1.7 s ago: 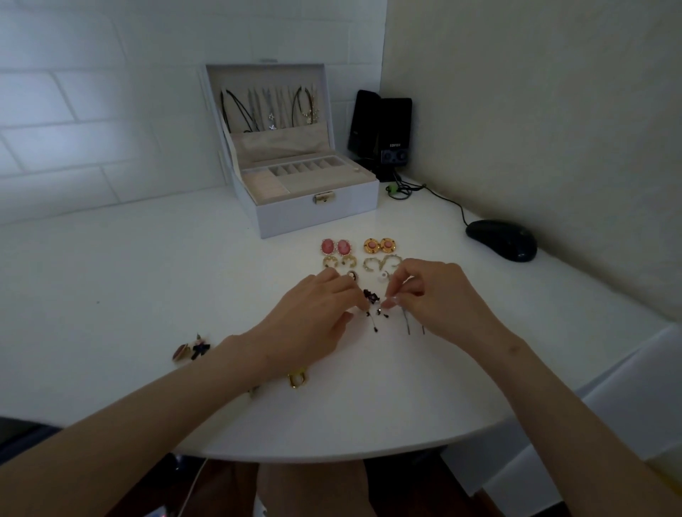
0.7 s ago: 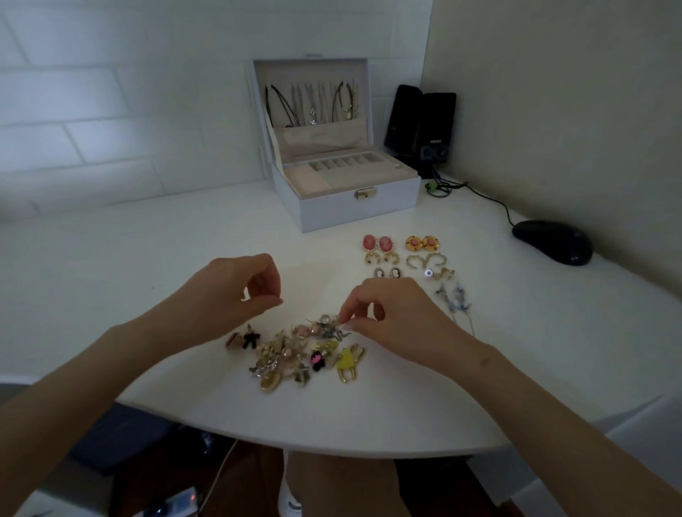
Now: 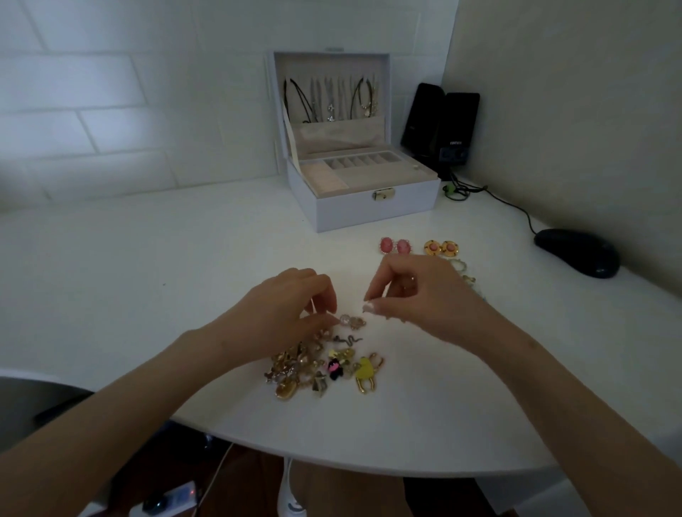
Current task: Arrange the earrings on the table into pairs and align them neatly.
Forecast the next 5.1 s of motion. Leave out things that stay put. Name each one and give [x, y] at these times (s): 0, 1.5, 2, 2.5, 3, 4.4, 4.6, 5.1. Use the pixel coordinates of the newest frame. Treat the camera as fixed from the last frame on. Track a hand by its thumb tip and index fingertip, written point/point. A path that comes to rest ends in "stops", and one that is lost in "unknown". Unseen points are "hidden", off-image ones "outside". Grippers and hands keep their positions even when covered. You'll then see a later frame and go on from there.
silver snake earring: [347, 340] [385, 323] [389, 308] [387, 307] hidden hidden hidden [389, 301]
silver snake earring: [368, 308] [408, 322] [398, 306] [399, 306] hidden hidden hidden [400, 300]
yellow heart earring: [364, 370] [364, 370] [364, 370] [364, 370] [364, 370] [343, 356] [332, 355] hidden
left hand: [339, 312]/[339, 306] [388, 308]/[391, 303] [394, 295]/[398, 261] [379, 295]/[406, 289] [338, 291]/[346, 291] [280, 299]/[279, 295] [271, 307]/[264, 307] [266, 339]/[267, 318]
right hand: [363, 307]/[369, 303] [408, 301]/[400, 279] [407, 289]/[395, 270] [454, 285]/[427, 290] [370, 309]/[360, 303] [338, 371]/[343, 346] [330, 366]/[332, 344] [281, 370]/[272, 355]

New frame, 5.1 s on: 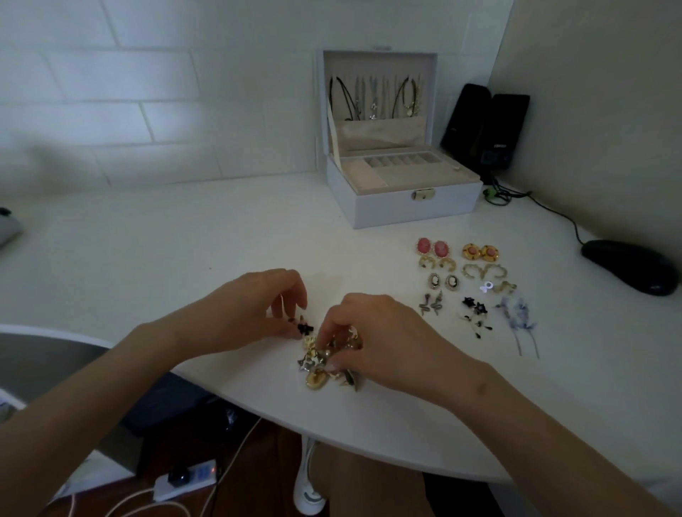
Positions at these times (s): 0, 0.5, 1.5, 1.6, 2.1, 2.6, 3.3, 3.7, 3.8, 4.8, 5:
champagne pearl earring: hidden hidden [349, 289] [348, 283] [388, 304] [446, 353] [448, 352] [440, 345] stops
champagne pearl earring: hidden hidden [379, 315] [375, 313] [409, 308] [481, 356] [467, 357] [456, 346] stops
left hand: [305, 328]/[307, 308] [313, 304]/[314, 296] [353, 289]/[348, 282] [352, 285]/[346, 278] [387, 306]/[392, 298] [452, 350]/[445, 339] [460, 357]/[450, 339] [448, 348]/[423, 341] [443, 346]/[414, 345] [410, 308]/[400, 293] [369, 289]/[364, 284]
right hand: [319, 358]/[311, 343] [328, 335]/[319, 335] [381, 322]/[374, 307] [377, 317]/[372, 304] [413, 313]/[409, 303] [481, 364]/[477, 352] [462, 358]/[466, 350] [452, 346]/[456, 342] [452, 347]/[456, 340] [453, 336]/[457, 322] [422, 320]/[418, 305]

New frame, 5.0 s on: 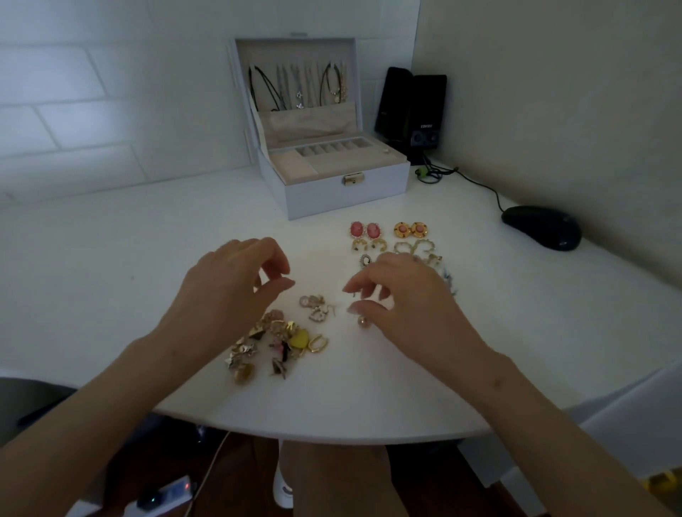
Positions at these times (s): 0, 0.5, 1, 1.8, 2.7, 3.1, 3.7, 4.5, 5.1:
black bow earring: [230, 326] [230, 326] [230, 326] [215, 328] [216, 290] [256, 289] [360, 302] [434, 365] [412, 333]
black and pink charm earring: hidden [275, 348] [245, 332] [244, 329] [250, 283] [290, 276] [402, 305] [471, 364] [446, 337]
gold rectangular hoop earring: [318, 344] [318, 344] [316, 342] hidden [284, 335] [284, 335] [284, 335] hidden hidden
yellow heart earring: [299, 339] [288, 335] [250, 320] stops
left hand: [292, 277]/[287, 273] [291, 365]/[303, 324] [224, 298]/[233, 290] [219, 308]/[213, 309] [216, 270]/[225, 271] [258, 267]/[268, 271] [370, 288]/[374, 284] [443, 349]/[449, 346] [421, 313]/[423, 299]
right hand: [346, 300]/[341, 287] [319, 299]/[311, 291] [295, 329]/[282, 311] [234, 338]/[234, 316] [254, 296]/[251, 283] [289, 288]/[276, 273] [400, 289]/[394, 282] [463, 350]/[459, 349] [438, 316]/[427, 314]

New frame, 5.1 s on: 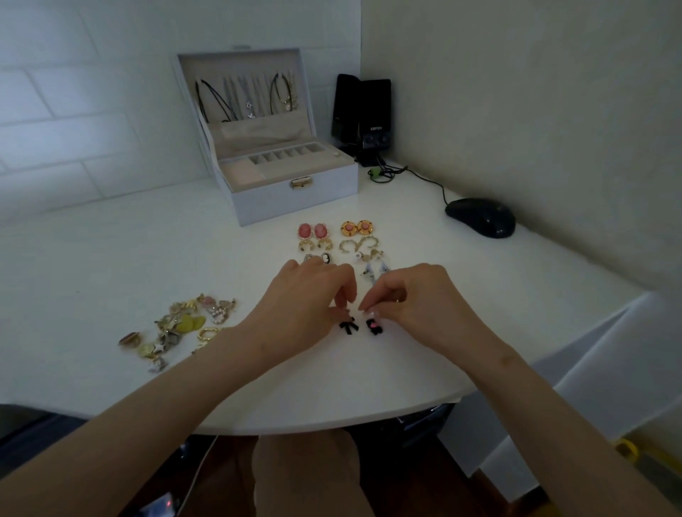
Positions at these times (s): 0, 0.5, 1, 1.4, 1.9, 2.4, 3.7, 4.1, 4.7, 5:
black bow earring: [348, 325] [349, 319] [348, 320] [347, 301] [344, 322] [351, 329] [345, 316] stops
dark red and gold stud earring: [130, 340] [130, 340] [130, 340] [130, 340] [130, 340] [130, 340] [130, 340] [131, 339] [132, 338] [142, 326]
left hand: [356, 306]/[357, 292] [359, 300]/[358, 289] [344, 283]/[335, 277] [339, 291]/[347, 271] [356, 309]/[358, 300] [359, 313]/[359, 310] [294, 286]/[288, 274] [173, 290]/[170, 289] [137, 335]/[128, 326] [150, 324]/[145, 321]
right hand: [371, 307]/[359, 305] [364, 302]/[357, 298] [343, 298]/[337, 293] [341, 285]/[340, 281] [363, 272]/[364, 268] [372, 280]/[372, 280] [308, 286]/[305, 287] [225, 302]/[208, 304] [191, 300]/[199, 299] [207, 283]/[212, 287]

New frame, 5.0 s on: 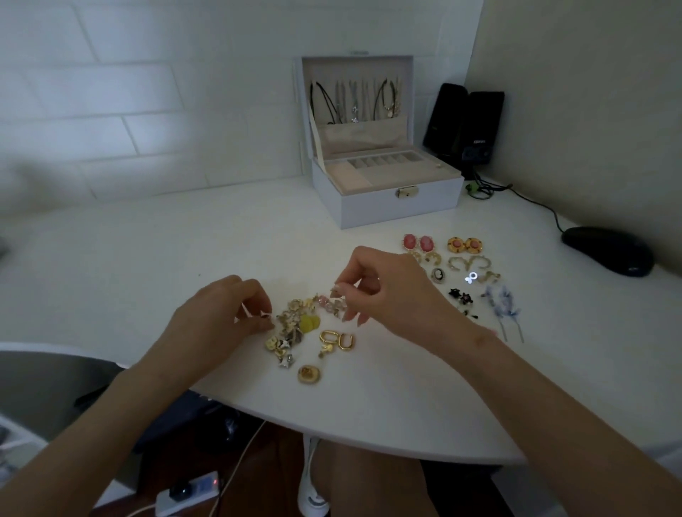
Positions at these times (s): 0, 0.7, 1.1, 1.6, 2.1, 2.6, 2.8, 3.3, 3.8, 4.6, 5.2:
dark red and gold stud earring: [265, 319] [265, 320] [265, 321] [265, 321] [265, 321] [265, 321] [265, 321] [265, 320] [265, 320] [362, 331] [423, 360]
dark red and gold stud earring: [309, 374] [309, 374] [309, 374] [309, 362] [383, 324] [443, 341] [423, 354] [364, 348] [358, 342] [422, 335] [443, 364]
pale blue square earring: hidden hidden [281, 295] [291, 296] [350, 312] [405, 344] [386, 332] [294, 308] [289, 319] stops
left hand: [272, 318]/[270, 315] [302, 317]/[297, 313] [284, 284]/[281, 284] [294, 291]/[296, 289] [356, 322]/[361, 309] [417, 351]/[421, 337] [391, 339]/[401, 327] [301, 313]/[306, 304] [269, 312]/[265, 305] [365, 329]/[375, 327] [425, 356]/[425, 350]
right hand: [339, 287]/[344, 292] [341, 312]/[331, 307] [298, 360]/[294, 343] [304, 361]/[295, 358] [385, 333]/[375, 317] [440, 353]/[440, 339] [422, 362]/[416, 352] [371, 351]/[350, 345] [362, 343]/[343, 339] [418, 339]/[411, 333] [439, 364]/[425, 349]

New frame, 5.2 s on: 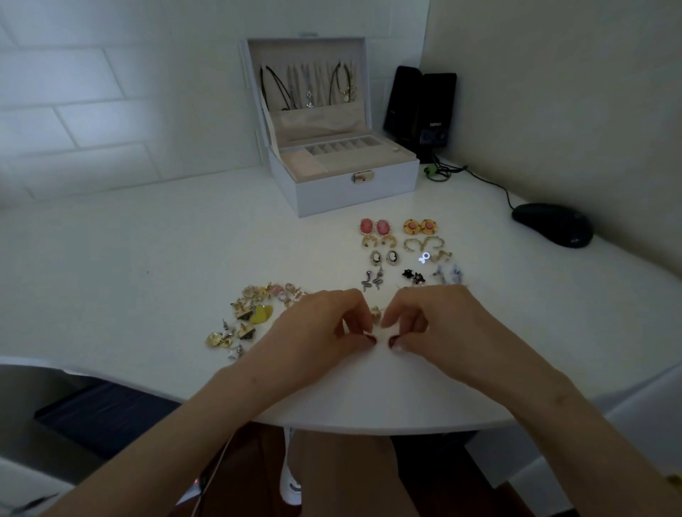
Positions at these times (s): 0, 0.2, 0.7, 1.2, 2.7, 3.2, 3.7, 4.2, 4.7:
left hand: [375, 336]/[374, 331] [375, 336]/[372, 329] [381, 334]/[379, 331] [374, 337]/[374, 327] [386, 345]/[373, 334] [379, 339]/[363, 319] [235, 298]/[237, 294] [243, 300]/[238, 303] [297, 296]/[295, 294]
right hand: [389, 342]/[375, 329] [392, 341]/[386, 328] [394, 329]/[388, 327] [393, 336]/[382, 329] [393, 337]/[383, 324] [385, 323]/[384, 315] [266, 316]/[260, 316] [241, 314]/[243, 316] [318, 306]/[322, 306]

